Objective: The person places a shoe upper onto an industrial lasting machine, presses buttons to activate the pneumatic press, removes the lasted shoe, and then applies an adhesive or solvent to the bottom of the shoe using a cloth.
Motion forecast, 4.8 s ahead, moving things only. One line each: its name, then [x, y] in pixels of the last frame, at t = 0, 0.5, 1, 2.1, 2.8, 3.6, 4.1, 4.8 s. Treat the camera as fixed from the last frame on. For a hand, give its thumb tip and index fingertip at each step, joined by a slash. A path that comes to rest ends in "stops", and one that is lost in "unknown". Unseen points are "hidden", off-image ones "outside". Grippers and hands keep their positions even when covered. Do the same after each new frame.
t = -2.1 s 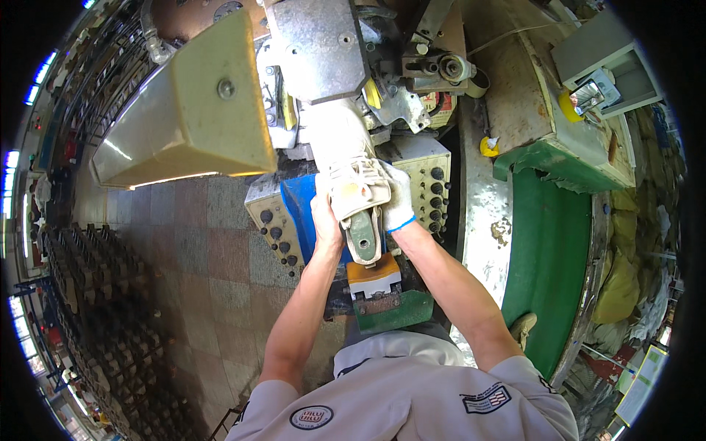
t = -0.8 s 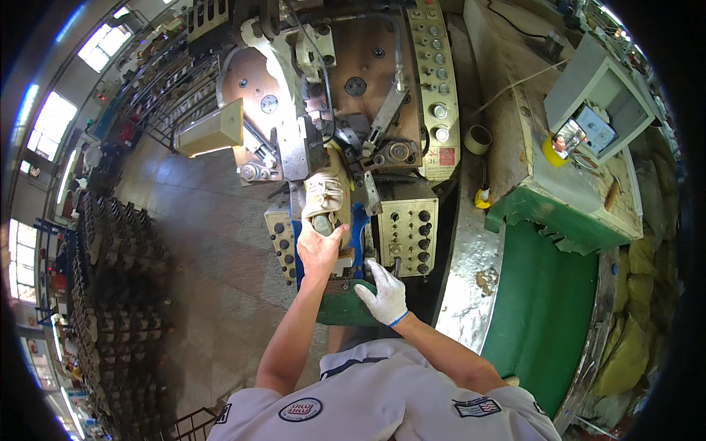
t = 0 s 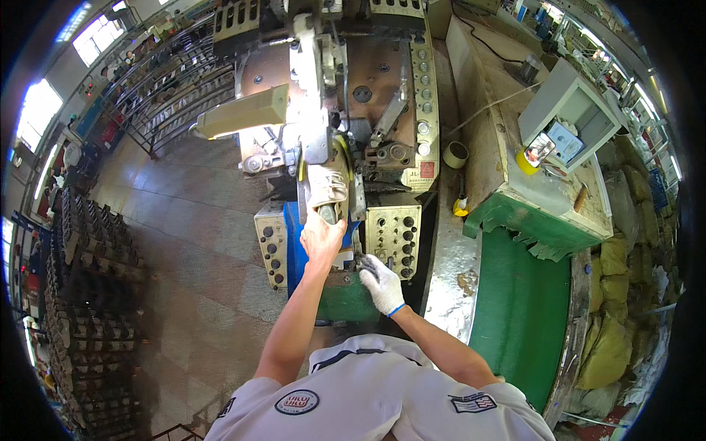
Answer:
beige lace-up shoe on a green last: [327, 192] [368, 246] [399, 275] [489, 383] stops
beige lace-up shoe on a green last: hidden hidden hidden hidden [533, 266] [412, 247] [339, 215] [328, 204]
left hand: [342, 221]/[315, 211] [326, 268]/[365, 259] [390, 242]/[398, 241] [353, 271]/[349, 270] [354, 272]/[349, 270] [387, 212]/[390, 213] [310, 194]/[307, 185] [318, 206]/[328, 200]
right hand: [361, 274]/[367, 257] [425, 225]/[378, 207] [435, 261]/[427, 233] [504, 311]/[504, 317] [537, 254]/[540, 256] [430, 252]/[418, 245] [362, 207]/[354, 197] [347, 197]/[342, 192]

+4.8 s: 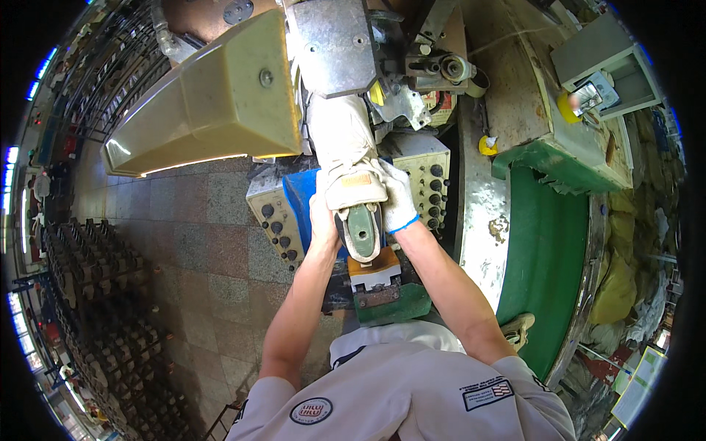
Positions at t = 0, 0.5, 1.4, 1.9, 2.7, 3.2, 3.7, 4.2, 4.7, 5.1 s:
beige lace-up shoe on a green last: [349, 176] [351, 172] [362, 183] [350, 181] [352, 186] [490, 285] [519, 292] [516, 321] [512, 332] [512, 332]
left hand: [336, 183]/[345, 169] [322, 177]/[345, 172] [373, 206]/[335, 188] [360, 206]/[319, 190] [357, 203]/[342, 186] [417, 275]/[430, 263] [499, 237]/[493, 234] [400, 238]/[390, 227] [393, 248]/[383, 240] [382, 245]/[380, 232]
right hand: [375, 166]/[364, 156] [373, 161]/[360, 157] [404, 271]/[409, 241] [395, 276]/[399, 246] [426, 237]/[417, 223] [527, 241]/[496, 205] [534, 265]/[523, 228] [519, 301]/[523, 305] [494, 285]/[500, 285] [399, 269]/[402, 240]

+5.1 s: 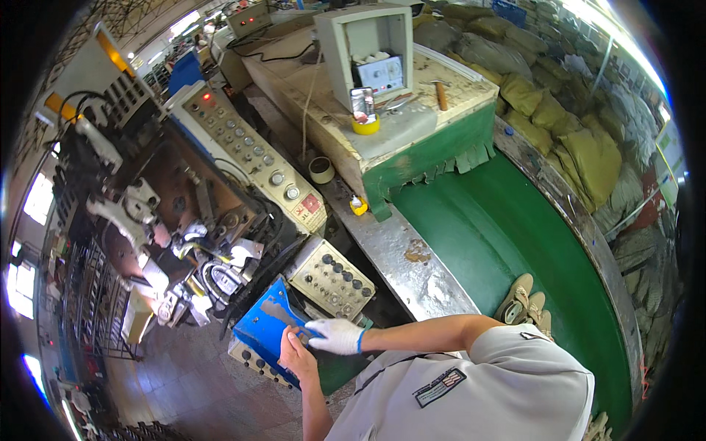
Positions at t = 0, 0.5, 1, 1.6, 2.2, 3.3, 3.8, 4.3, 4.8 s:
left hand: [291, 334]/[290, 327] [307, 331]/[307, 326] [317, 328]/[317, 328] [318, 328]/[319, 332] [320, 326]/[320, 329] [307, 328]/[310, 328] stops
right hand: [315, 342]/[311, 323] [321, 350]/[315, 336] [327, 345]/[324, 335] [328, 344]/[326, 334] [331, 340]/[332, 333] [323, 318]/[311, 303] [445, 192]/[305, 206] [395, 191]/[296, 210] [439, 200]/[335, 184]

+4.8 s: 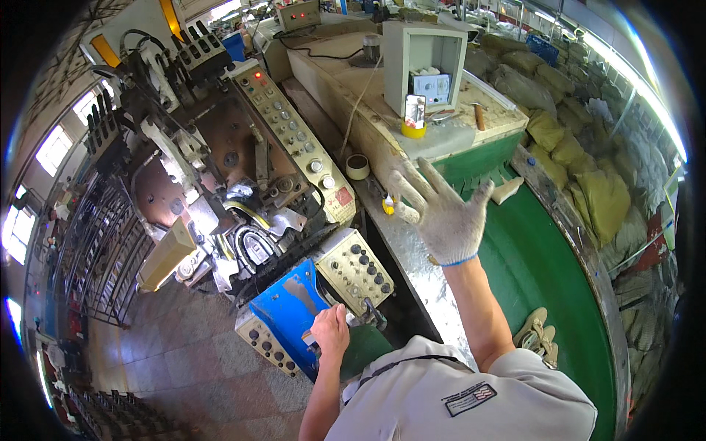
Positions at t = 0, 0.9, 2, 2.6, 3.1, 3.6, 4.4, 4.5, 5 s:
beige lace-up shoe on a green last: [506, 190] [506, 190] [505, 202] [420, 239] [304, 273] [266, 269] [270, 272] [270, 272] [271, 278]
left hand: [340, 307]/[342, 311] [323, 314]/[314, 322] [309, 324]/[298, 334] [326, 288]/[327, 296] [279, 278]/[281, 278] [249, 277]/[244, 273] [273, 285]/[281, 277] [265, 286]/[281, 278] [262, 289]/[278, 285]
right hand: [502, 183]/[420, 158] [460, 263]/[459, 265] [503, 199]/[506, 202] [429, 251]/[416, 250] [322, 257]/[315, 255] [284, 256]/[281, 253] [290, 257]/[286, 261] stops

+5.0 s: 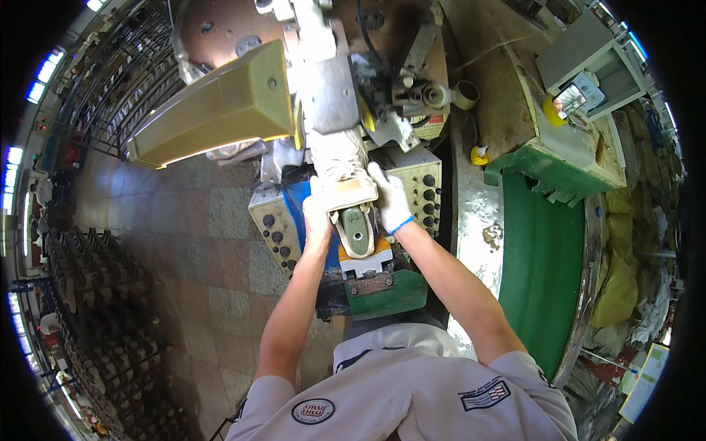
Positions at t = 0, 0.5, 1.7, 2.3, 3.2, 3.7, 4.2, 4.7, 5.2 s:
beige lace-up shoe on a green last: [345, 190] [369, 201] [365, 199] [528, 366] [566, 303] [523, 323] [522, 326] [521, 329] [519, 332]
beige lace-up shoe on a green last: hidden hidden hidden hidden hidden hidden hidden [548, 226] [498, 254]
left hand: [316, 185]/[337, 187] [372, 211]/[334, 195] [360, 204]/[325, 192] [398, 289]/[429, 274] [482, 267]/[474, 254] [390, 263]/[381, 252] [394, 263]/[389, 256] [400, 267]/[392, 260] [439, 242]/[434, 235]
right hand: [371, 165]/[360, 166] [390, 276]/[401, 242] [391, 270]/[397, 242] [508, 240]/[464, 194] [527, 261]/[518, 242] [503, 308]/[504, 308] [548, 205]/[554, 216] [552, 221]/[547, 220] [517, 261]/[500, 245]

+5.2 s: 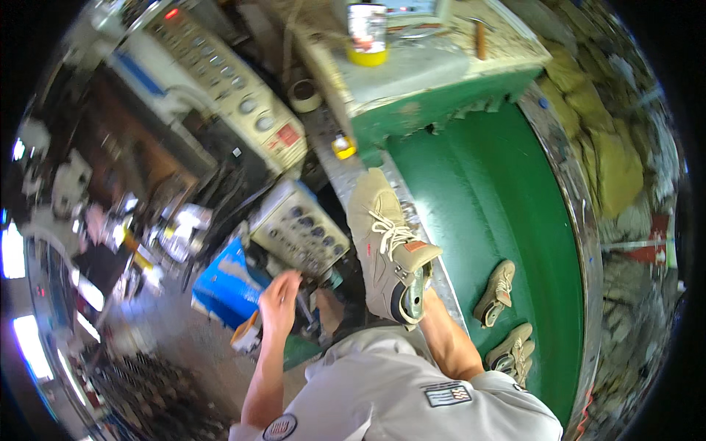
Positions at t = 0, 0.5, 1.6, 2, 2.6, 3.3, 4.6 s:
beige lace-up shoe on a green last: [388, 249] [245, 284] [207, 270] [211, 267] [212, 282] [198, 274] [237, 326]
left hand: [296, 282]/[294, 274] [214, 280]/[214, 272] [203, 279]/[208, 267] [201, 277]/[213, 267] [186, 299]/[195, 288] [222, 292]/[200, 289] [227, 356]/[249, 330]
right hand: [415, 247]/[392, 236] [246, 271]/[244, 258] [209, 246]/[207, 249] [210, 245]/[209, 254] [235, 261]/[241, 249] [275, 331]/[268, 303] [219, 312]/[194, 301]

